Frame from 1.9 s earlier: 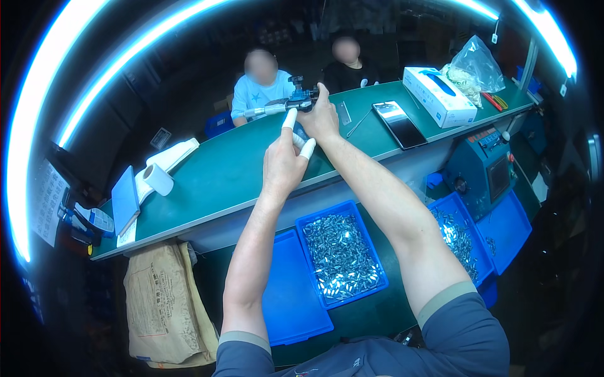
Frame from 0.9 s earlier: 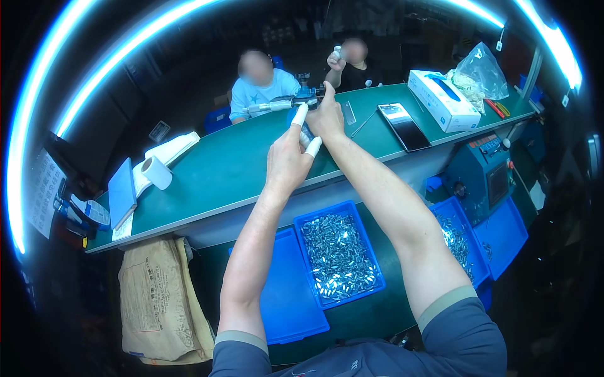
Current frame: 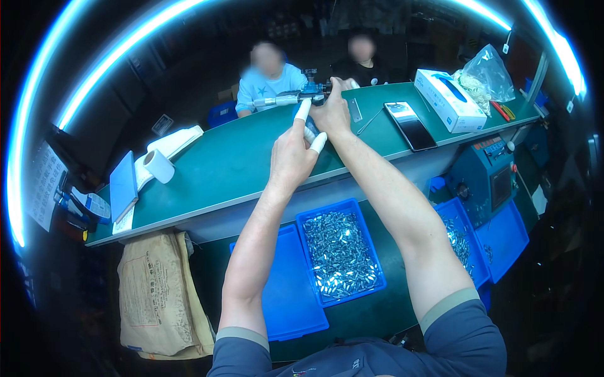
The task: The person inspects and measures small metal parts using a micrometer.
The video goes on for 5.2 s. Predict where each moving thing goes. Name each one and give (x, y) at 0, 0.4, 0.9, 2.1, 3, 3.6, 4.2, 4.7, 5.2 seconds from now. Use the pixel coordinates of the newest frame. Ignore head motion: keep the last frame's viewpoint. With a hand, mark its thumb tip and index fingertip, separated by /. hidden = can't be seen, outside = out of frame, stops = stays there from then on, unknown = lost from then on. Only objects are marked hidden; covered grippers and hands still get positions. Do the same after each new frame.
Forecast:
right hand: (303, 107)/(335, 81) (304, 107)/(336, 82) (363, 279)/(371, 258) (359, 315)/(359, 304) (352, 326)/(351, 319) (340, 343)/(337, 333) (342, 359)/(331, 353) (354, 370)/(338, 361) (374, 374)/(360, 365)

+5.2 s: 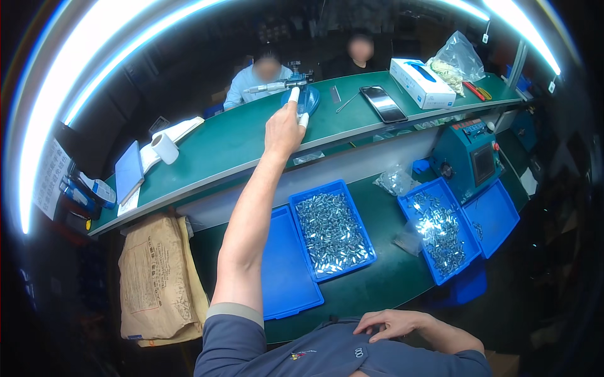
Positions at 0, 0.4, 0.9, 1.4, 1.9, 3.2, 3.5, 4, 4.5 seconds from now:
right hand: (370, 341)/(356, 333) (376, 340)/(365, 342) (368, 334)/(356, 334) (358, 328)/(353, 322) (380, 332)/(376, 327) (375, 338)/(373, 328) (376, 337)/(374, 328) (374, 333)/(372, 323) (376, 332)/(373, 322)

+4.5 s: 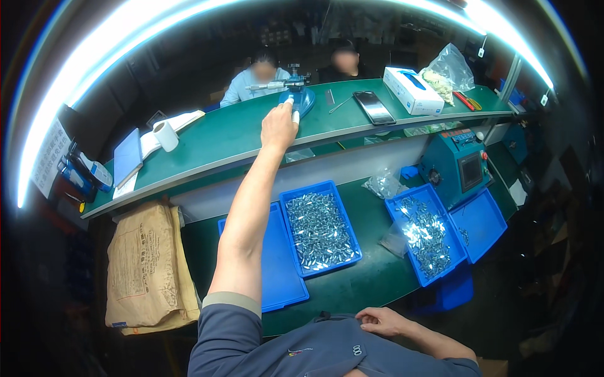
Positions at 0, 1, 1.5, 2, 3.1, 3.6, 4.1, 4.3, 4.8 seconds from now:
right hand: (360, 328)/(357, 319) (370, 329)/(365, 330) (370, 331)/(364, 331) (454, 331)/outside (323, 261)/(329, 247) (299, 334)/(290, 331) (316, 253)/(330, 237) stops

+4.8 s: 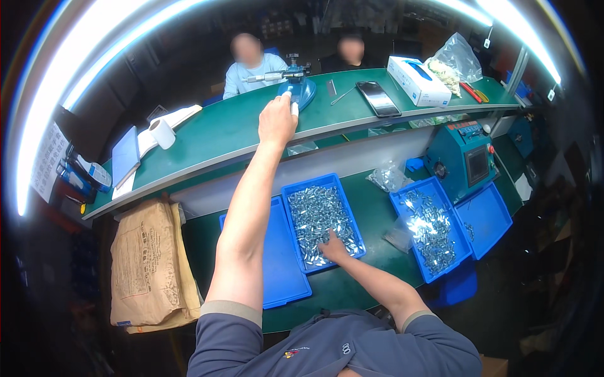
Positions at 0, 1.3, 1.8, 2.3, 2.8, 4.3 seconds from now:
right hand: (317, 245)/(331, 230) (319, 247)/(330, 230) (323, 192)/(328, 169) (317, 84)/(322, 74) (297, 87)/(320, 69) (288, 91)/(310, 59)

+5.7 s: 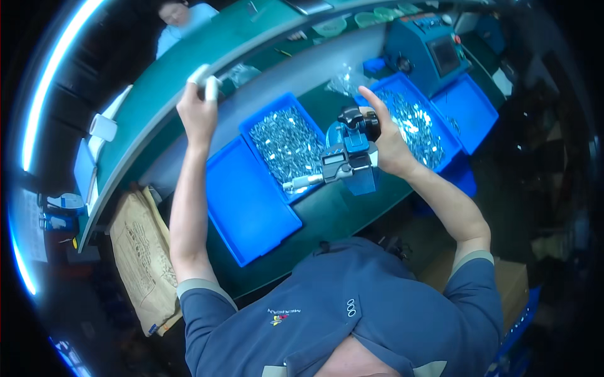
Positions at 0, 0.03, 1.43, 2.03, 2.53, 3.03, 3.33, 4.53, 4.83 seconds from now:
digital micrometer on blue stand: (351, 153) (356, 160) (347, 212) (348, 214) (347, 216) (340, 219) (333, 224) (329, 216) (329, 216)
left hand: (209, 79)/(204, 68) (227, 93)/(222, 80) (344, 237)/(330, 226) (342, 235)/(332, 223) (329, 229)/(325, 210) (313, 212)/(313, 210) (308, 213)/(309, 211) (290, 312)/(287, 311) (318, 332)/(317, 336)
right hand: (349, 137)/(358, 83) (356, 149)/(366, 98) (352, 209)/(374, 191) (364, 216)/(359, 196) (362, 231)/(364, 204) (355, 234)/(359, 221) (343, 243)/(349, 226) (396, 282)/(403, 271) (417, 286)/(420, 283)

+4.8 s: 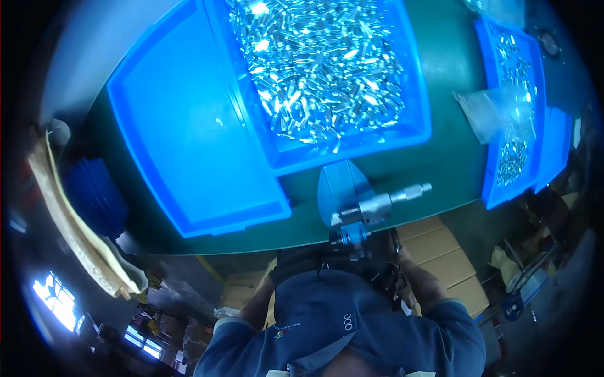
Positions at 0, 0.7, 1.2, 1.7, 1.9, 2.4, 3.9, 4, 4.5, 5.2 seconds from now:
left hand: (280, 268)/(278, 270) (273, 261)/(274, 261) (276, 244)/(271, 249) (274, 240)/(270, 241) (273, 238)/(264, 236) (306, 248)/(305, 239) (288, 188)/(285, 175) (287, 188)/(286, 176) (287, 186)/(286, 174) (276, 158)/(271, 146)
right hand: (396, 252)/(400, 248) (396, 234)/(394, 233) (402, 217)/(405, 220) (403, 213)/(408, 215) (411, 211)/(413, 211) (433, 153)/(415, 141) (416, 173)/(411, 147) (410, 183)/(410, 153) (410, 171)/(407, 157) (409, 175)/(404, 160)

